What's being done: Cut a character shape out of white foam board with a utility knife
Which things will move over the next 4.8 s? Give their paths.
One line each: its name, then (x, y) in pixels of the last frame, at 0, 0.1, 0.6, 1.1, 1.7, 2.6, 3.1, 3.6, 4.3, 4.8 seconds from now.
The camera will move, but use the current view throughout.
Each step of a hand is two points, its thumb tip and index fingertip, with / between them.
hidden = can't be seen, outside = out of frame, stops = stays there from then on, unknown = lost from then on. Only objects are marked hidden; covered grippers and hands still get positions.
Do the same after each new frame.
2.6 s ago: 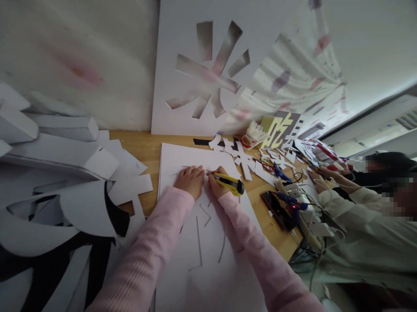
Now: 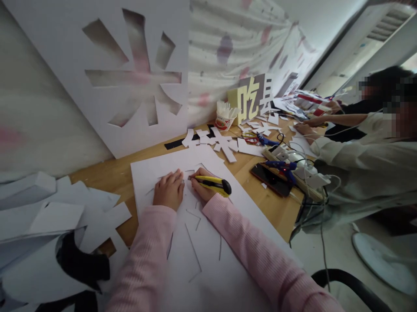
yellow and black utility knife: (212, 183) (212, 182) (210, 186) (210, 189) (210, 195) (206, 208) (220, 208) (267, 173) (253, 168) (248, 168)
right hand: (192, 179)/(192, 179) (192, 179)/(192, 180) (193, 180)/(193, 181) (191, 184)/(193, 185) (189, 189)/(193, 192) (188, 197)/(192, 199) (193, 198)/(197, 200) (231, 162)/(235, 161) (223, 163)/(225, 164) (224, 162)/(225, 163)

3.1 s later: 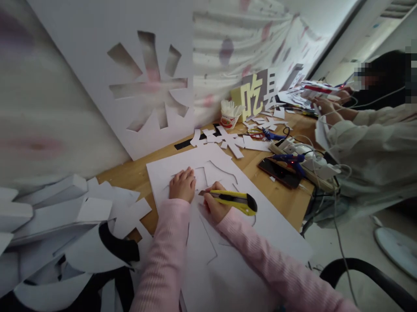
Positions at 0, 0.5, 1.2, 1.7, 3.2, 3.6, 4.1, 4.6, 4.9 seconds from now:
yellow and black utility knife: (231, 199) (274, 166) (261, 162) (255, 163) (261, 166) (259, 167) (256, 173) (235, 201) (236, 198)
left hand: (194, 180)/(196, 171) (193, 180)/(194, 170) (195, 180)/(194, 170) (190, 176)/(192, 171) (241, 258)/(244, 232) (220, 242)/(220, 223) (215, 239)/(218, 223) (221, 235)/(219, 227) (228, 234)/(222, 220)
right hand: (205, 191)/(209, 193) (239, 157)/(243, 156) (231, 159)/(233, 160) (232, 158)/(233, 159) (239, 160)/(239, 162) (236, 160)/(237, 163) (225, 172)/(227, 169) (206, 203)/(204, 201) (207, 203)/(205, 203)

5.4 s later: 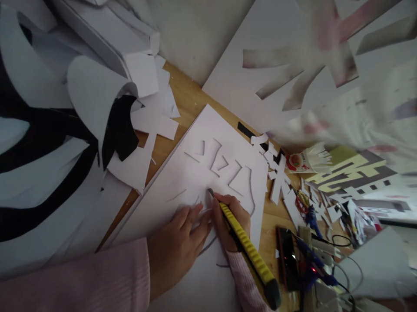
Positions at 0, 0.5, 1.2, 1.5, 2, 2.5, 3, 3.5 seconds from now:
yellow and black utility knife: (244, 243) (246, 243) (244, 242) (243, 243) (242, 243) (244, 245) (277, 239) (337, 271)
left hand: (204, 244)/(212, 223) (202, 237)/(210, 220) (202, 238)/(210, 220) (203, 237)/(211, 219) (202, 239)/(211, 220) (203, 239)/(211, 221) (203, 242)/(211, 222) (194, 245)/(209, 227)
right hand: (215, 203)/(214, 197) (215, 204)/(215, 200) (215, 207)/(215, 203) (215, 207)/(215, 206) (217, 211)/(216, 211) (218, 216)/(219, 219) (217, 210)/(219, 213) (255, 220)/(264, 214)

